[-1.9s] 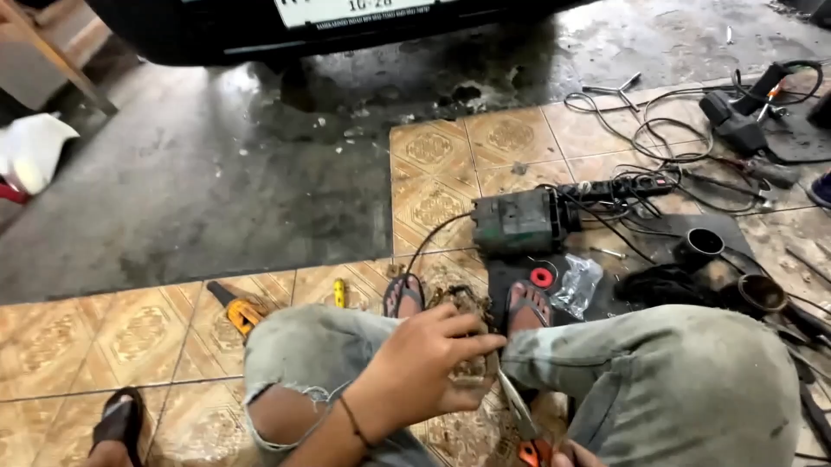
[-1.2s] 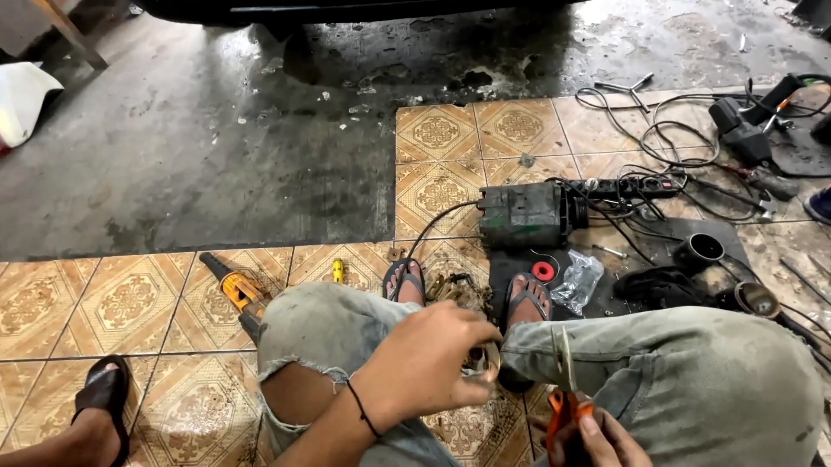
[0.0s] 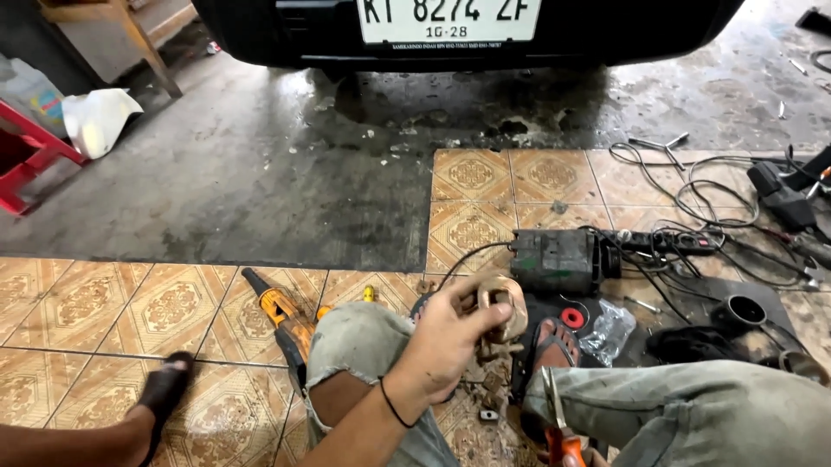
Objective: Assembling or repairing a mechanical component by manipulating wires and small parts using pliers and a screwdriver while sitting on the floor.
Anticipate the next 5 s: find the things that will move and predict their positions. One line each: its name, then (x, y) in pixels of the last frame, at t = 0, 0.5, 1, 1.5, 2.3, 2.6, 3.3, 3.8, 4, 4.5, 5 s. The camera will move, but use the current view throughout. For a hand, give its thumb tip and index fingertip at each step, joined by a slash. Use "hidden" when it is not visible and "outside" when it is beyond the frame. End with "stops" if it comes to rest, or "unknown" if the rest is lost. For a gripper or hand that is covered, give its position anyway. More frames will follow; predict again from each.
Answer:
orange-handled needle-nose pliers: hidden (576, 422) (569, 386) (571, 389) (575, 397) (574, 398) (564, 377) (573, 387) (581, 393) (585, 396) (581, 391)
copper field coil assembly: (499, 311) (508, 325) (519, 326) (517, 329) (524, 333) (523, 334) (506, 325) (508, 326) (518, 337) stops
left hand: (504, 311)/(500, 271) (518, 337)/(523, 292) (513, 334)/(526, 298) (511, 343)/(523, 295) (511, 349)/(533, 319) (512, 352)/(533, 322) (504, 344)/(517, 313) (509, 337)/(520, 302) (516, 344)/(527, 309) (503, 346)/(524, 309) (511, 340)/(528, 311)

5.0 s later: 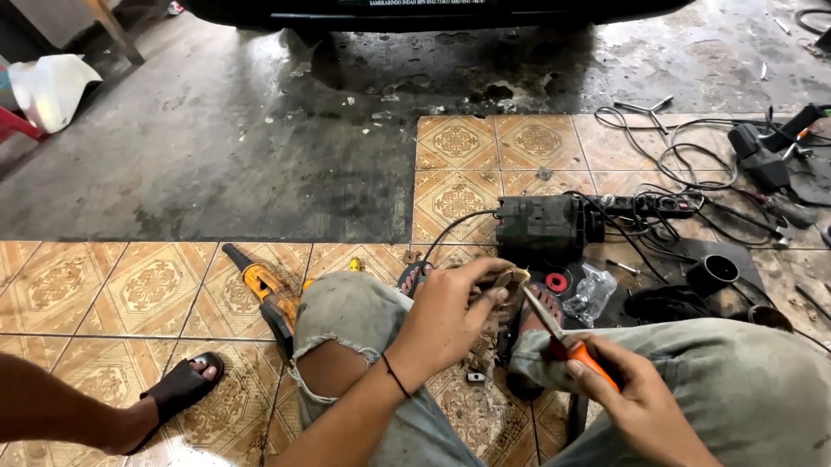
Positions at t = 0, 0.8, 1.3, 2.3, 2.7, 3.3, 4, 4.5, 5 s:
orange-handled needle-nose pliers: (562, 342) (561, 336) (563, 344) (563, 357) (579, 361) (599, 365) (624, 370) (615, 356) (613, 359)
copper field coil assembly: (505, 289) (504, 288) (506, 287) (494, 299) (497, 314) (516, 351) (525, 347) (521, 349) (518, 349)
left hand: (494, 295)/(511, 267) (499, 293)/(509, 264) (499, 296)/(515, 269) (488, 303)/(511, 280) (495, 304)/(517, 278) (515, 337)/(538, 335) (522, 325)/(542, 327) (519, 330)/(535, 328) (517, 331)/(531, 321)
right hand: (578, 371)/(564, 347) (585, 360)/(569, 344) (595, 358)/(558, 350) (583, 370)/(561, 369) (596, 393)/(584, 364) (823, 410)/(761, 388) (638, 421)/(644, 405) (651, 401)/(645, 371) (650, 403)/(642, 374)

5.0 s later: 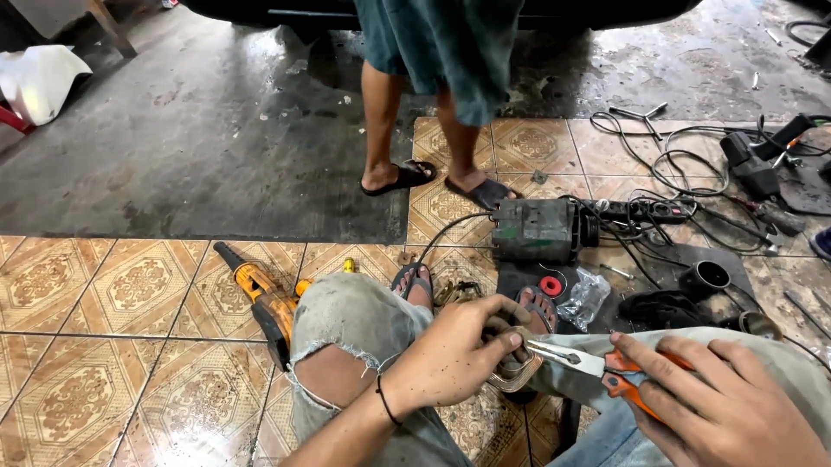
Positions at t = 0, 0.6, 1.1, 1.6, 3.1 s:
orange-handled needle-nose pliers: (605, 368) (595, 376) (585, 372) (628, 373) (552, 368)
copper field coil assembly: (512, 357) (507, 357) (504, 354) (508, 357) (496, 320)
left hand: (512, 339)/(525, 329) (507, 338)/(520, 325) (504, 345)/(514, 329) (513, 350)/(526, 334) (499, 336)/(499, 313)
right hand: (640, 413)/(633, 384) (616, 419)/(622, 368) (595, 390)/(603, 352) (657, 389)/(635, 357) (553, 399)/(552, 331)

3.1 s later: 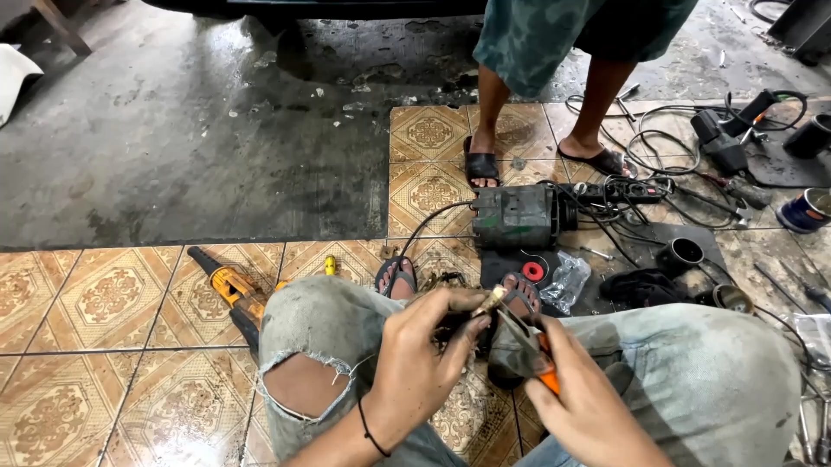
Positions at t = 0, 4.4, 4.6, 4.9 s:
orange-handled needle-nose pliers: (536, 353) hidden (595, 368) (606, 360)
copper field coil assembly: (478, 311) (530, 312) (514, 325) (482, 331)
left hand: (482, 327)/(480, 304) (494, 302)/(519, 269) (485, 322)/(507, 292) (491, 347)/(482, 305)

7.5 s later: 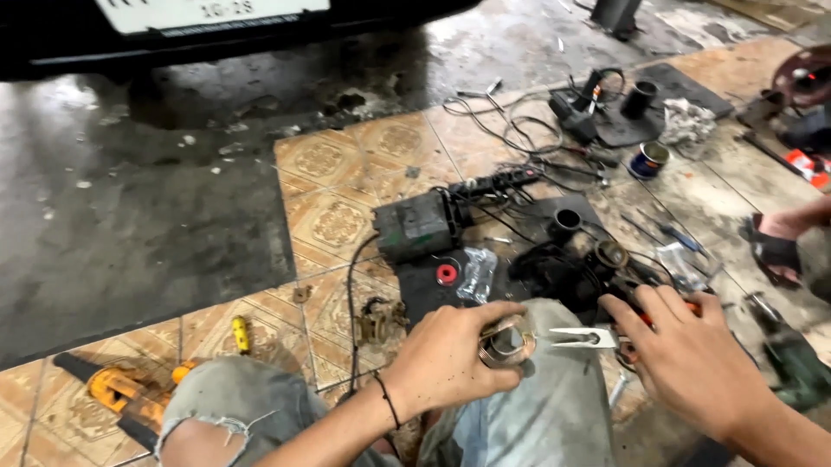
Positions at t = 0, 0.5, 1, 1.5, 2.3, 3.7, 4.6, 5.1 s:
orange-handled needle-nose pliers: (613, 339) (609, 344) (604, 350) (603, 352) (606, 357) (610, 352) (612, 329) (624, 350)
right hand: (631, 347)/(612, 293) (628, 353)/(606, 297) (621, 357)/(618, 316) (622, 367)/(614, 315) (626, 363)/(642, 348) (633, 368)/(630, 321) (613, 334)/(610, 343) (643, 369)/(628, 316)

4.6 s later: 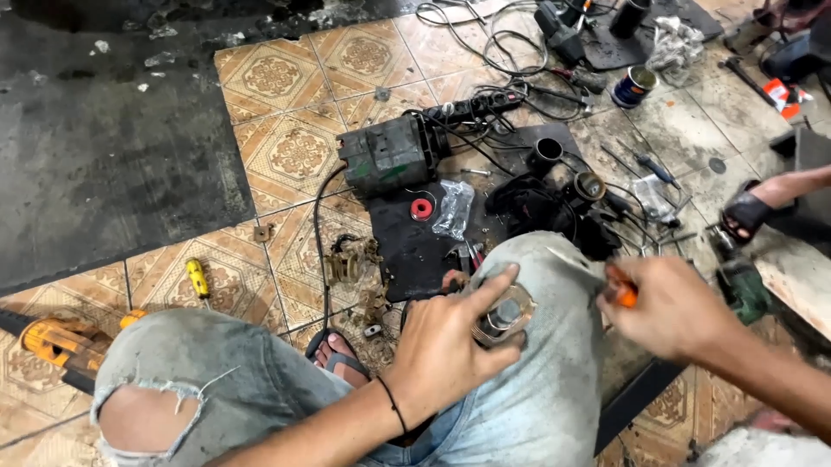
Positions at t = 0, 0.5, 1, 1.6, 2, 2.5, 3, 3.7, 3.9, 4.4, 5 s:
orange-handled needle-nose pliers: (608, 280) (620, 302) (613, 304) (605, 303) (601, 301) (624, 287) (639, 346) (630, 361) (621, 359) (609, 375) (612, 374)
copper field coil assembly: (504, 315) (506, 317) (506, 313) (506, 311) (507, 309) (515, 322) (527, 327) (529, 342) (529, 341) (532, 355) (530, 357)
left hand: (510, 338)/(505, 261) (519, 347)/(519, 268) (522, 341)/(518, 266) (524, 339)/(516, 264) (526, 335)/(513, 263) (527, 346)/(520, 267) (523, 352)/(521, 306) (534, 364)/(522, 330) (539, 367)/(515, 334) (548, 373)/(520, 343) (550, 379)/(527, 345)
right hand: (609, 285)/(605, 294) (638, 321)/(628, 267) (631, 315)/(624, 262) (626, 310)/(621, 262) (622, 304)/(633, 286) (637, 300)/(640, 300) (660, 374)/(654, 351) (650, 392)/(632, 323) (632, 393)/(622, 316) (619, 407)/(606, 335) (625, 398)/(618, 335)

